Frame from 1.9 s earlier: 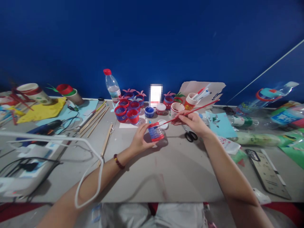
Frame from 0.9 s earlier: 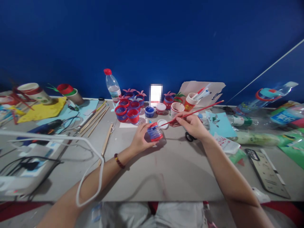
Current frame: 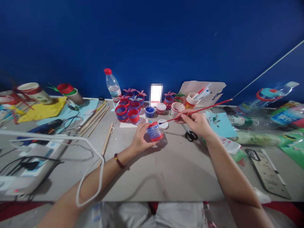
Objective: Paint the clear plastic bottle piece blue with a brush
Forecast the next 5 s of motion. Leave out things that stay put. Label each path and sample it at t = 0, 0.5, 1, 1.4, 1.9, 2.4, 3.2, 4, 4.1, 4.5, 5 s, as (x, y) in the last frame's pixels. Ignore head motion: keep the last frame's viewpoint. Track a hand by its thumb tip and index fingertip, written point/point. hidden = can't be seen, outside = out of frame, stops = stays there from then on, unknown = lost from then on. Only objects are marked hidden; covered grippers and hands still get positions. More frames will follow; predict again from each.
right hand: (180, 114)/(179, 119) (175, 118)/(173, 122) (180, 115)/(178, 119) (177, 117)/(176, 120) (178, 116)/(176, 121) (182, 114)/(180, 117) (180, 115)/(178, 120) (178, 118)/(176, 123) (178, 117)/(177, 122) (182, 114)/(181, 118) (175, 119)/(174, 123)

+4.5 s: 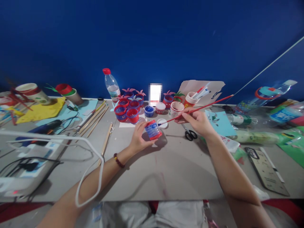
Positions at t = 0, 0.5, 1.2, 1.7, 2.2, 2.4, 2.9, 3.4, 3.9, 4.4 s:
right hand: (181, 113)/(180, 117) (174, 118)/(173, 122) (180, 115)/(177, 119) (179, 115)/(176, 120) (178, 117)/(176, 121) (177, 117)/(175, 122) (181, 114)/(180, 118) (177, 117)/(175, 122) (181, 115)/(179, 119) (179, 116)/(178, 121)

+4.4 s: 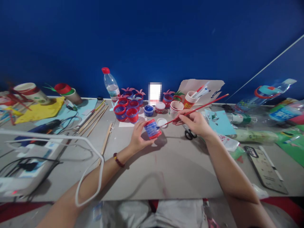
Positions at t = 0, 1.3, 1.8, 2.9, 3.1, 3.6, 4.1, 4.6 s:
right hand: (178, 116)/(177, 120) (181, 112)/(178, 116) (179, 113)/(176, 119) (179, 115)/(176, 118) (181, 113)/(179, 116) (180, 116)/(178, 119) (183, 114)/(181, 116) (180, 116)/(178, 119)

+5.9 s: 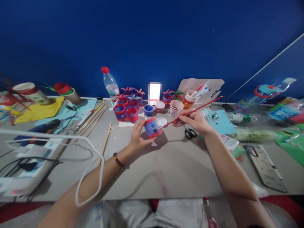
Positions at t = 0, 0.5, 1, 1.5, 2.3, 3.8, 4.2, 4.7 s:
long red paintbrush: (190, 113) (193, 111) (188, 112) (192, 110) (192, 111) (176, 125) (175, 128) (171, 131)
left hand: (155, 137)/(147, 121) (155, 137)/(147, 120) (155, 137)/(148, 121) (156, 139)/(149, 121) (156, 139)/(150, 122) (155, 139)/(148, 121) (156, 143)/(150, 122) (157, 142)/(151, 121)
right hand: (179, 116)/(177, 118) (181, 114)/(180, 116) (178, 115)/(175, 119) (181, 112)/(180, 115) (181, 113)/(179, 116) (165, 134)/(162, 114) (165, 139)/(159, 115) (164, 140)/(156, 118)

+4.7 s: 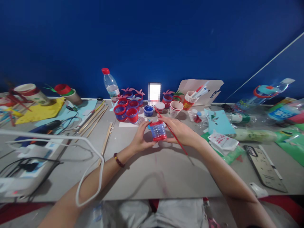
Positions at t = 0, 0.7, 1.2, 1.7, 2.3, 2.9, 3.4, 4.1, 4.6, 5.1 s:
long red paintbrush: (171, 131) (194, 111) (190, 115) (194, 111) (190, 114) (190, 115) (198, 108) (164, 92) (162, 96) (162, 96)
right hand: (164, 140)/(156, 118) (180, 112)/(175, 114) (170, 118)/(169, 121) (175, 115)/(174, 117) (171, 119)/(170, 122) (171, 119)/(171, 122) (178, 112)/(177, 117) (156, 97)/(153, 100) (153, 101)/(150, 105) (154, 100)/(151, 104)

